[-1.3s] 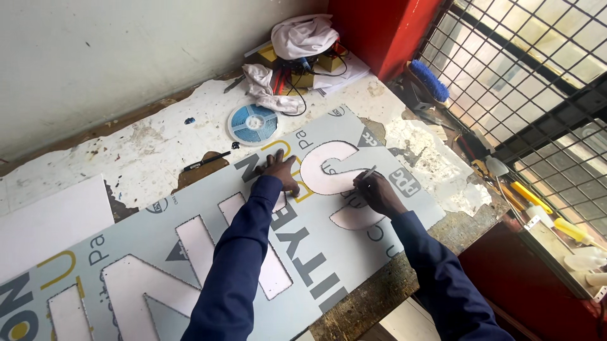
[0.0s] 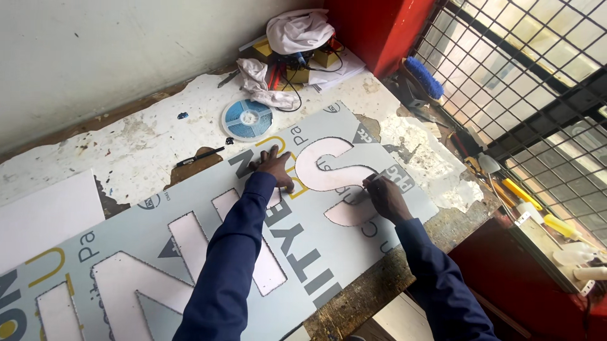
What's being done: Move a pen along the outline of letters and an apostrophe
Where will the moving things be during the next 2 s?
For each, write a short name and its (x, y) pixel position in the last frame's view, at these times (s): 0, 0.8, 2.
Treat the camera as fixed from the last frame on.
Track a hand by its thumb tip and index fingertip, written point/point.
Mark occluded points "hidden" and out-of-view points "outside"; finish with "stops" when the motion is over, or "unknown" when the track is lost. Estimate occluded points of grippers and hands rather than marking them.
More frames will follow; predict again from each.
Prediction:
marker pen: (370, 179) (366, 193) (344, 194)
right hand: (368, 182)/(368, 186) (357, 196)/(361, 203) (335, 197)/(338, 200)

